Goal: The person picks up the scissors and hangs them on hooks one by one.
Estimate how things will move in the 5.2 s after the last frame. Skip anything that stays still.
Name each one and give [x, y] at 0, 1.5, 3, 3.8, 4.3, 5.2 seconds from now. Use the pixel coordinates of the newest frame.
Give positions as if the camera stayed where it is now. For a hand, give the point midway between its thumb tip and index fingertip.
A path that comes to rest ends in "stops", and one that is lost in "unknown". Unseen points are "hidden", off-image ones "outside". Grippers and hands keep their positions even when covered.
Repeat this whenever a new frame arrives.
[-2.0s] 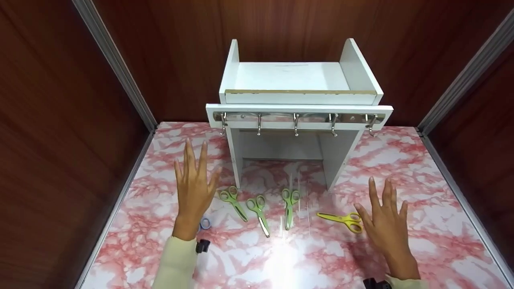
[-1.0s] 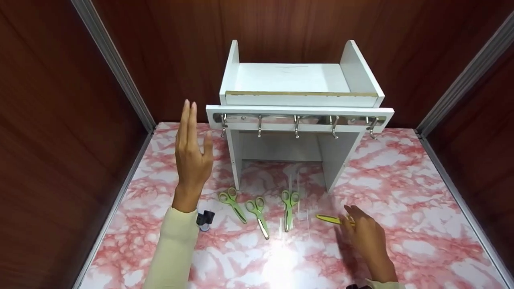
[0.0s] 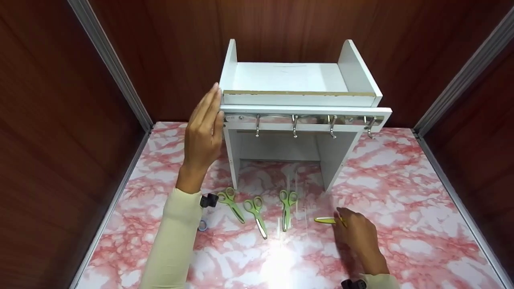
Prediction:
right hand: [339, 210] [337, 222] [345, 214] [348, 231] stops

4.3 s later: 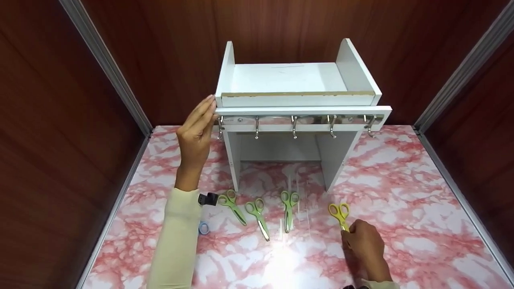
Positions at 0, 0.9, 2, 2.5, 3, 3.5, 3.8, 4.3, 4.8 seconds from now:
yellow scissors: [341, 218] [341, 218] [341, 218] [341, 219] [342, 218] [344, 212] [345, 210] [346, 207] [346, 205]
right hand: [350, 231] [351, 231] [354, 230] [354, 229] [354, 228] [357, 223] [357, 221] stops

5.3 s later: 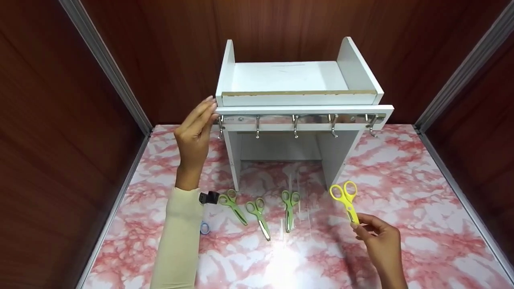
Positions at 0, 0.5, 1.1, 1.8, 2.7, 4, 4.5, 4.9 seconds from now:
yellow scissors: [348, 202] [349, 201] [353, 199] [355, 196] [354, 196] [357, 187] [359, 183] [360, 182]
right hand: [357, 216] [358, 214] [361, 212] [363, 210] [362, 209] [365, 201] [367, 198] [368, 196]

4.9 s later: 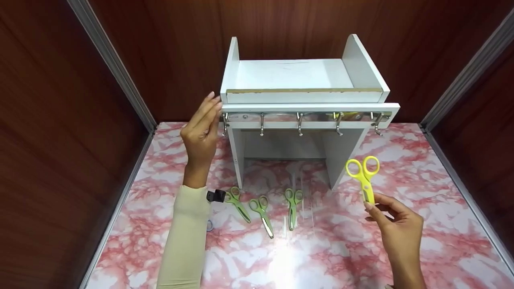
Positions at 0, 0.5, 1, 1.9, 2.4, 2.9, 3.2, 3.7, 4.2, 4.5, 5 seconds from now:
yellow scissors: [365, 181] [366, 180] [366, 179] [368, 173] [373, 167] [376, 160] [376, 157] [374, 153] [370, 153] stops
right hand: [372, 195] [373, 194] [373, 193] [376, 187] [380, 183] [381, 176] [382, 171] [379, 168] [375, 167] [372, 168] [368, 169]

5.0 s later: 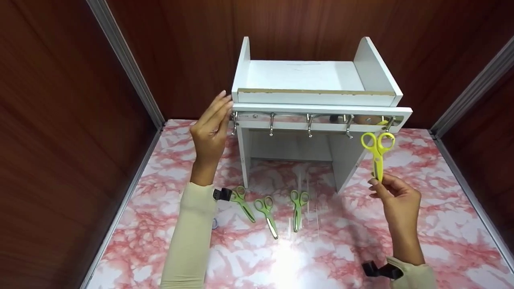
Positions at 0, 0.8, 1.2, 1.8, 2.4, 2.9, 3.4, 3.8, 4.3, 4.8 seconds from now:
right hand: [376, 174] [374, 173] [373, 173] [368, 177] [347, 194] [340, 204] [329, 211] [322, 215] [316, 217] [312, 217]

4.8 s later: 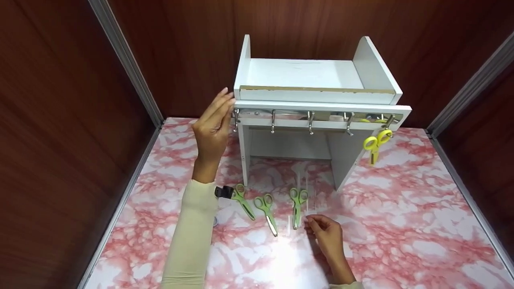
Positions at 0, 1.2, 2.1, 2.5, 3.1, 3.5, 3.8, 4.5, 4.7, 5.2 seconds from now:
right hand: [311, 214] [300, 220] [303, 220] [301, 221] [305, 223] stops

